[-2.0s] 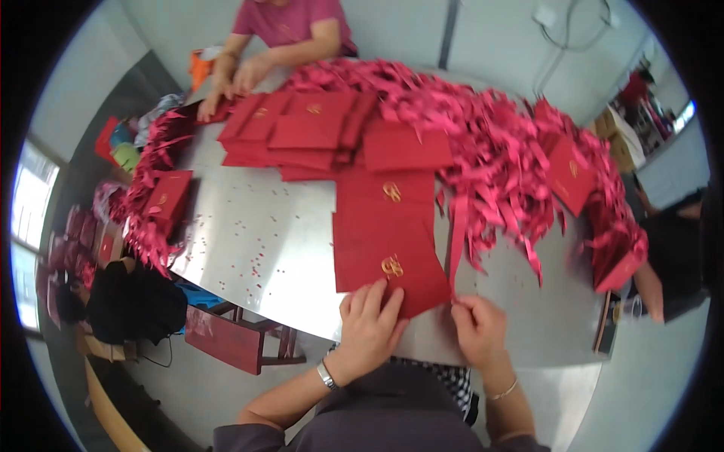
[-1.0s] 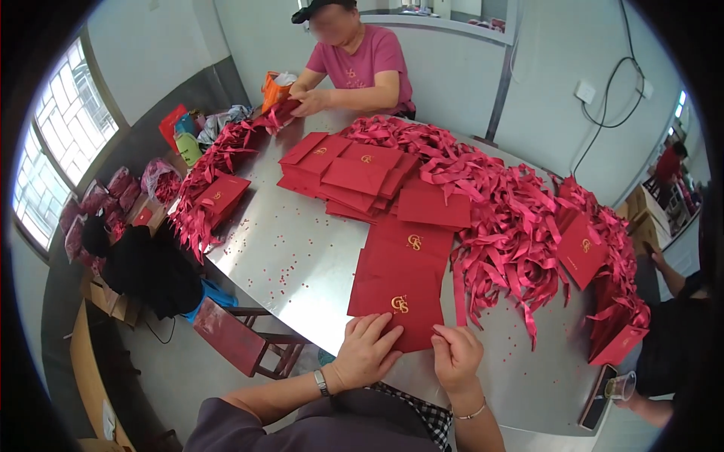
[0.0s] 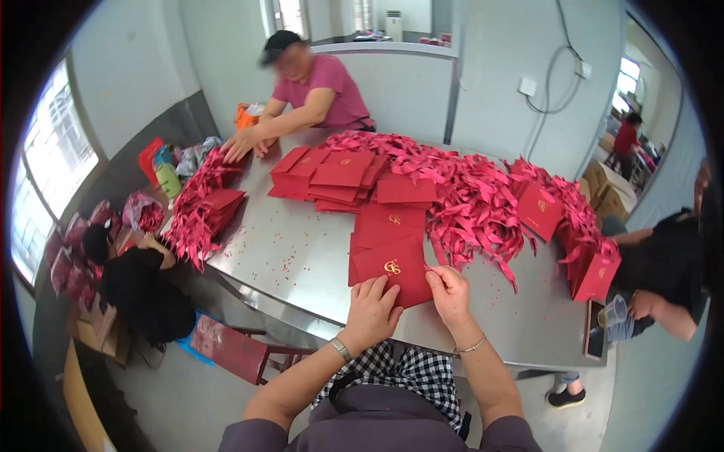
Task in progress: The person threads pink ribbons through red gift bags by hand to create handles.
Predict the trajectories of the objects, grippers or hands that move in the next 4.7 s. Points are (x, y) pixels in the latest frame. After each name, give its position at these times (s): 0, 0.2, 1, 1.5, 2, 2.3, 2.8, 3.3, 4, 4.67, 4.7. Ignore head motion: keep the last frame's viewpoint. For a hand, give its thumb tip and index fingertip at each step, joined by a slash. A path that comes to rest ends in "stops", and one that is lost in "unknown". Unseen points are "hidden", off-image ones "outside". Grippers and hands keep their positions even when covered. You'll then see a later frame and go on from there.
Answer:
red gift bag with gold logo: (390, 271) (390, 271) (390, 271) (390, 271) (390, 271) (390, 271) (387, 279) (400, 308) (387, 319) stops
pink ribbon: (440, 253) (440, 253) (448, 255) (446, 251) (436, 246) (442, 248) (434, 250) (449, 272) (443, 274) (436, 276) (436, 276)
left hand: (399, 310)/(398, 288) (404, 310)/(402, 288) (413, 310)/(407, 288) (413, 308)/(408, 290) (406, 300)/(401, 282) (409, 307)/(404, 291) (396, 318)/(396, 296) (396, 295)/(395, 273) (389, 303)/(395, 294) stops
right hand: (429, 274)/(429, 268) (439, 272)/(438, 268) (455, 267)/(454, 262) (450, 266)/(448, 262) (442, 257)/(441, 251) (450, 260)/(448, 253) (434, 272)/(433, 268) (414, 302)/(417, 298) (403, 298)/(413, 305) stops

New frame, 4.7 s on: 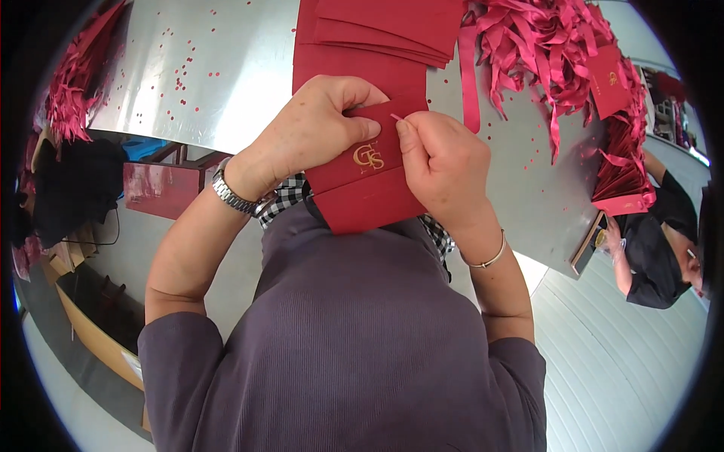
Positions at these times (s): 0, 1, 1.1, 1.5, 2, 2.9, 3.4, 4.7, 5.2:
red gift bag with gold logo: (364, 174) (366, 194) (360, 188) (357, 189) (357, 176) (366, 173) (376, 173) (325, 196) (327, 198)
pink ribbon: (471, 107) (463, 94) (455, 97) (455, 113) (405, 146) (435, 161) (440, 159) (419, 144) (415, 141)
left hand: (371, 129)/(383, 108) (379, 139)/(390, 118) (383, 131)/(389, 123) (378, 128)/(385, 127) (291, 72)/(294, 76) (308, 148)/(294, 143) (320, 136)/(316, 128) (313, 149)/(312, 141) (313, 149)/(313, 141)
right hand: (401, 124)/(417, 140) (403, 134)/(414, 143) (402, 141)/(417, 149) (392, 155)/(420, 165) (397, 167)/(426, 163) (522, 256)/(523, 229) (469, 258)/(476, 239) (341, 156)/(361, 173) (340, 158)/(355, 170)

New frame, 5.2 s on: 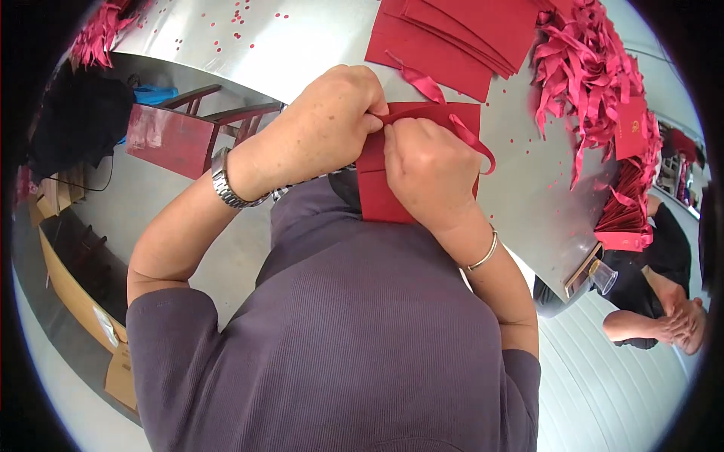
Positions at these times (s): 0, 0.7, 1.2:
pink ribbon: (471, 137) (462, 134) (439, 114)
left hand: (367, 118)/(369, 110) (378, 105)/(379, 101) (372, 116)/(376, 110)

